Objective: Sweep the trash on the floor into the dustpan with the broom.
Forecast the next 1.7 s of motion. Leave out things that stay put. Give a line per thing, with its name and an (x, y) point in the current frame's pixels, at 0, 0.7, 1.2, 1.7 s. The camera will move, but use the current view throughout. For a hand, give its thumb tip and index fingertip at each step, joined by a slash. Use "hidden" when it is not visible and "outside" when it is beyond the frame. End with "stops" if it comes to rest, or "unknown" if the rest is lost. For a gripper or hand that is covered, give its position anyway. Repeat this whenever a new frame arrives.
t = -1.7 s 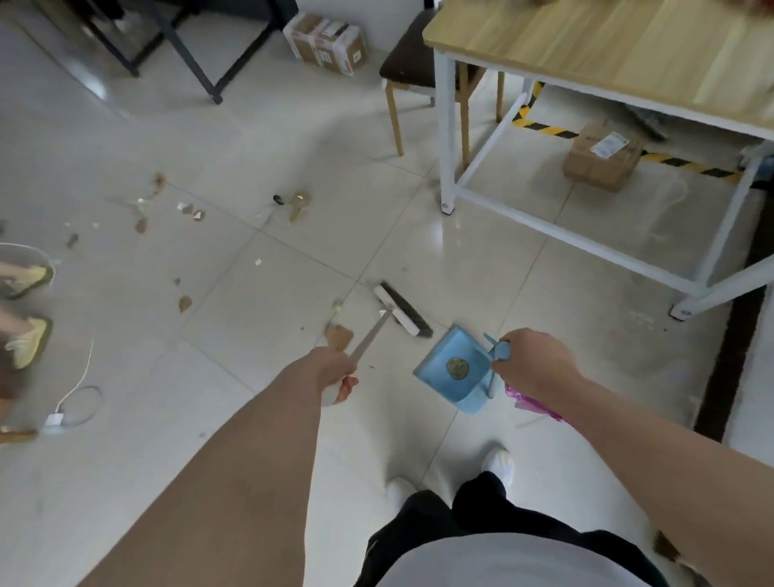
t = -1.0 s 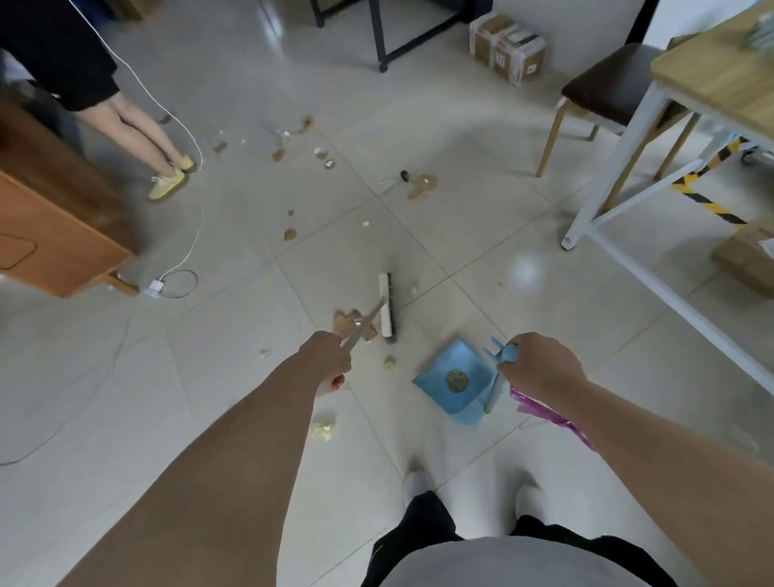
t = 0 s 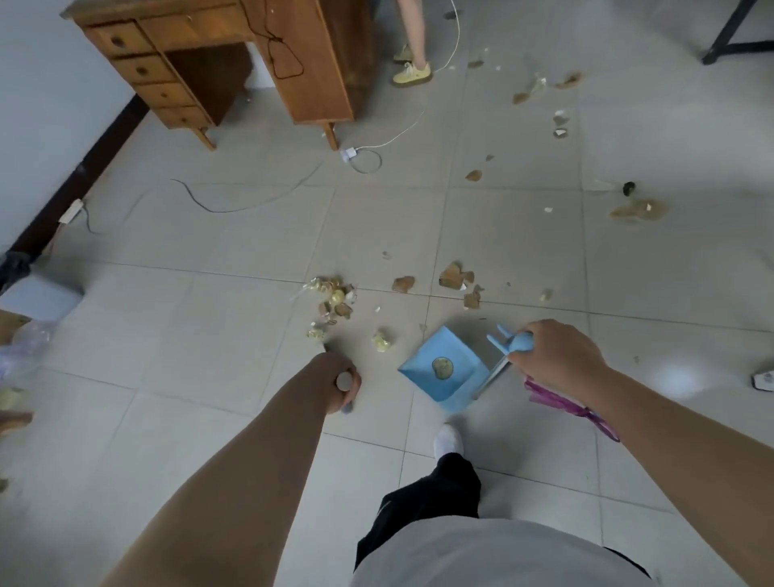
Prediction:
white broom with dark bristles: (335, 366) (448, 259) (490, 324) (576, 277)
blue long-handled dustpan: (446, 368) (527, 327) (608, 343) (674, 333)
pile of cardboard and tape scraps: (458, 283) (458, 283) (458, 283) (599, 242)
left hand: (355, 370)/(350, 363) (438, 287)/(435, 281) (505, 350)/(511, 346) (620, 295)/(628, 288)
right hand: (511, 348)/(516, 338) (580, 310)/(592, 309) (658, 311)/(656, 305) (725, 317)/(721, 314)

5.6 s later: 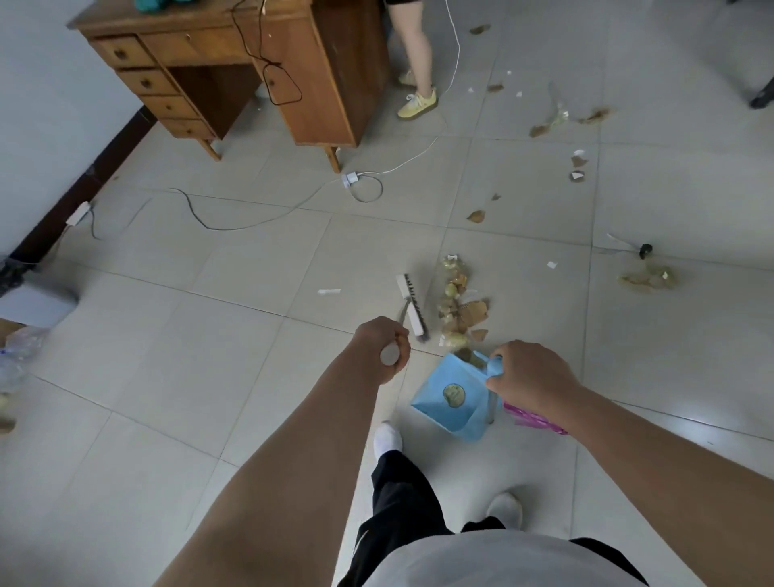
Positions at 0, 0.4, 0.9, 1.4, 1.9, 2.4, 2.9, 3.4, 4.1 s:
white broom with dark bristles: (410, 305) (262, 273) (325, 245) (386, 219) (384, 299) (472, 382) (577, 425) (526, 357) (445, 309)
blue long-handled dustpan: (456, 395) (356, 328) (331, 276) (388, 297) (453, 413) (495, 489) (527, 512) (494, 443) (419, 381)
pile of cardboard and tape scraps: (461, 312) (461, 312) (461, 312) (412, 251) (450, 324) (485, 319) (512, 290) stops
left hand: (402, 340)/(403, 334) (273, 298)/(271, 290) unknown
right hand: (490, 373)/(494, 363) (399, 316)/(405, 315) (376, 279)/(383, 271) (436, 315)/(438, 314) (511, 424)/(518, 425) (561, 517)/(565, 522) (587, 546)/(587, 546) (560, 488)/(556, 490) (445, 424)/(447, 417)

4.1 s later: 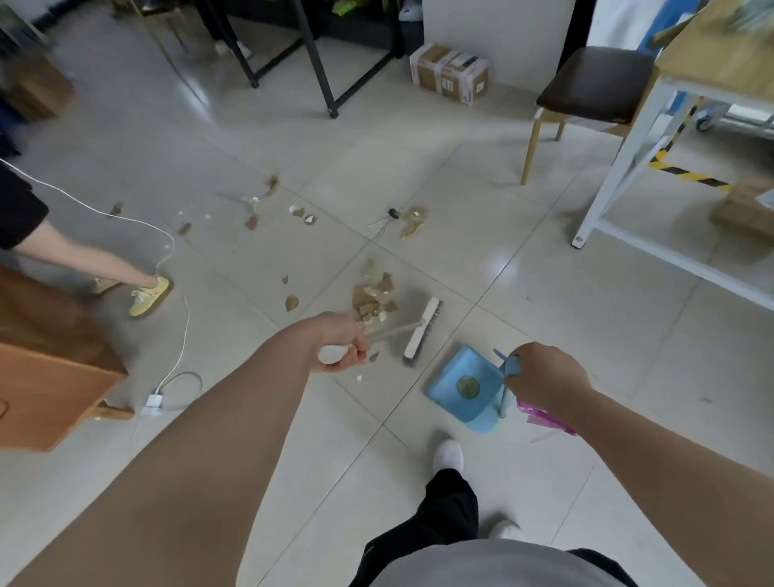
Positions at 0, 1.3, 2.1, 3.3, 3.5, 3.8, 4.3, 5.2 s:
white broom with dark bristles: (420, 327) (328, 267) (300, 208) (383, 128) (351, 129) (325, 107) (342, 73) (347, 33)
blue long-handled dustpan: (469, 387) (331, 345) (349, 270) (420, 169) (405, 157) (373, 134) (359, 107) (386, 56)
pile of cardboard and tape scraps: (373, 299) (373, 299) (330, 238) (343, 229) stops
crumpled tape wad with black bit: (412, 220) (412, 220) (412, 220) (367, 125) (337, 125) hidden hidden hidden
left hand: (363, 349)/(367, 345) (296, 297)/(295, 293) (283, 226)/(289, 225) (366, 146)/(365, 144) (337, 142)/(336, 136) (316, 112)/(319, 101) (337, 94)/(335, 90) (341, 40)/(338, 37)
right hand: (521, 378)/(512, 376) (384, 344)/(379, 348) (397, 261)/(392, 267) (453, 161)/(452, 166) (436, 143)/(435, 149) (405, 114)/(404, 120) (397, 92)/(394, 96) (413, 38)/(412, 44)

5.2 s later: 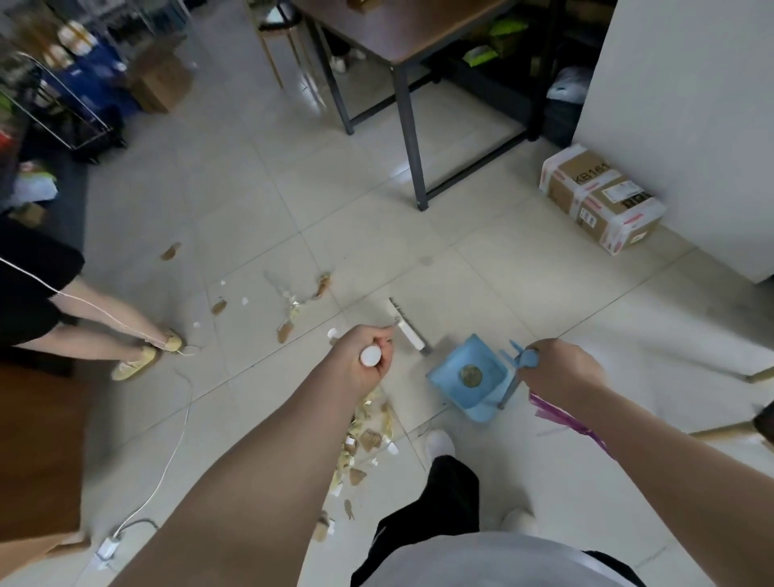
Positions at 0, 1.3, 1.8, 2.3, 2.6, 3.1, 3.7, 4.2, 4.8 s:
white broom with dark bristles: (408, 327) (358, 227) (361, 171) (334, 146) (293, 161) (292, 197) (308, 192) (262, 131) (226, 148)
blue long-handled dustpan: (472, 376) (423, 225) (419, 207) (356, 177) (338, 171) (341, 180) (353, 169) (308, 147) (275, 136)
twisted brown tape scraps: (301, 305) (301, 305) (301, 305) (301, 305) (301, 305) (279, 208) hidden hidden hidden
left hand: (393, 335)/(387, 338) (356, 270)/(357, 271) (361, 200)/(359, 196) (335, 175)/(332, 169) (298, 184)/(295, 182) (313, 219)/(317, 210) (311, 200)/(309, 194) (274, 150)/(273, 150) (234, 164)/(236, 163)
right hand: (535, 368)/(530, 375) (449, 198)/(448, 200) (435, 179)/(434, 180) (385, 159)/(385, 159) (368, 151)/(366, 152) (349, 155)/(350, 156) (348, 142)/(349, 143) (318, 126)/(319, 128) (282, 114)/(284, 116)

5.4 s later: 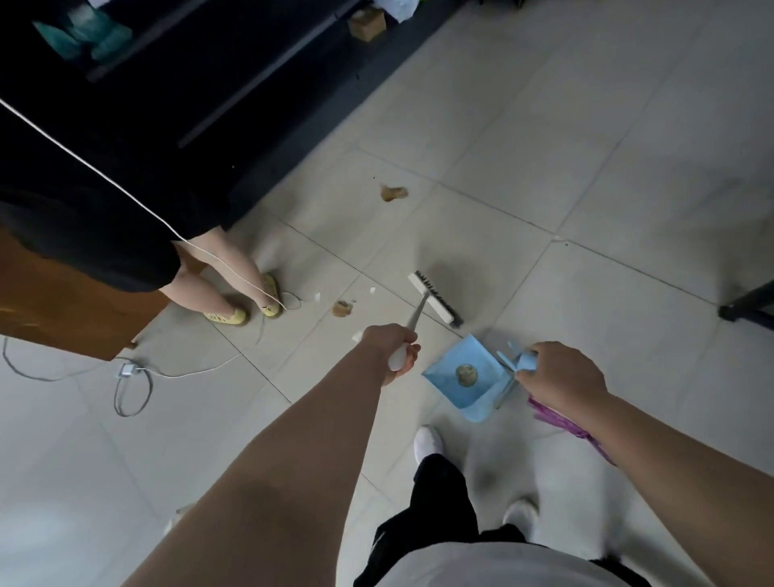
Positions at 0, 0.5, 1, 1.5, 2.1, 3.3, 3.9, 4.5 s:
white broom with dark bristles: (431, 298) (375, 227) (330, 261) (370, 347) (459, 143) (396, 94) (391, 170) (394, 60)
blue long-handled dustpan: (469, 376) (420, 296) (407, 294) (453, 302) (492, 212) (444, 118) (461, 145) (430, 103)
brown cardboard scrap: (393, 192) (393, 192) (393, 192) (393, 192) (393, 192) (391, 155) (376, 247) hidden
left hand: (413, 342)/(413, 344) (366, 267)/(366, 264) (327, 309)/(330, 312) (347, 339)/(342, 334) (446, 179)/(446, 179) (396, 120)/(397, 123) (398, 197)/(401, 198) (398, 95)/(397, 90)
right hand: (520, 370)/(525, 366) (471, 293)/(474, 291) (446, 274)/(450, 273) (482, 266)/(487, 262) (527, 186)/(531, 187) (477, 105)/(476, 108) (486, 125)/(481, 127) (455, 87)/(458, 88)

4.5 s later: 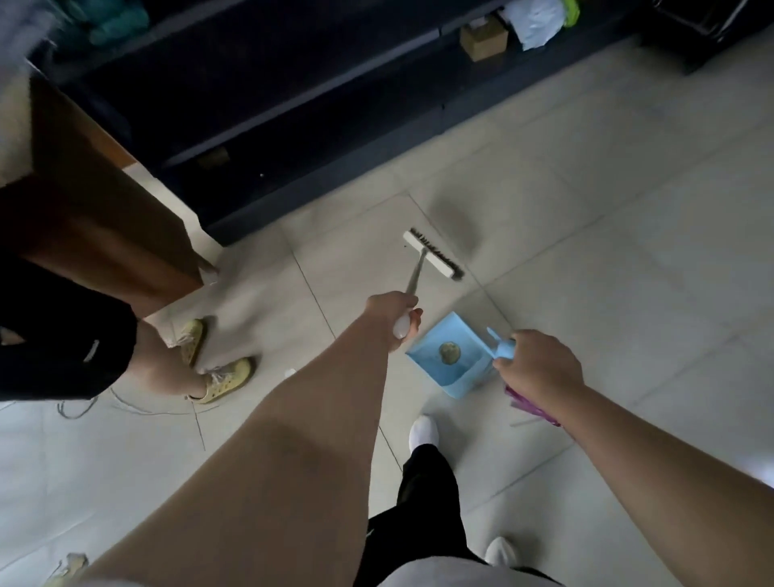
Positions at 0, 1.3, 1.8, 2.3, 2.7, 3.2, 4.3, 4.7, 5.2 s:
white broom with dark bristles: (429, 254) (260, 562) (283, 549) outside outside outside outside outside outside
blue long-handled dustpan: (452, 353) (421, 508) outside outside outside outside outside outside outside
left hand: (415, 307)/(413, 307) outside outside outside outside outside outside outside outside
right hand: (499, 354)/(506, 350) (454, 464)/(449, 446) (443, 541)/(441, 517) outside outside outside outside outside outside

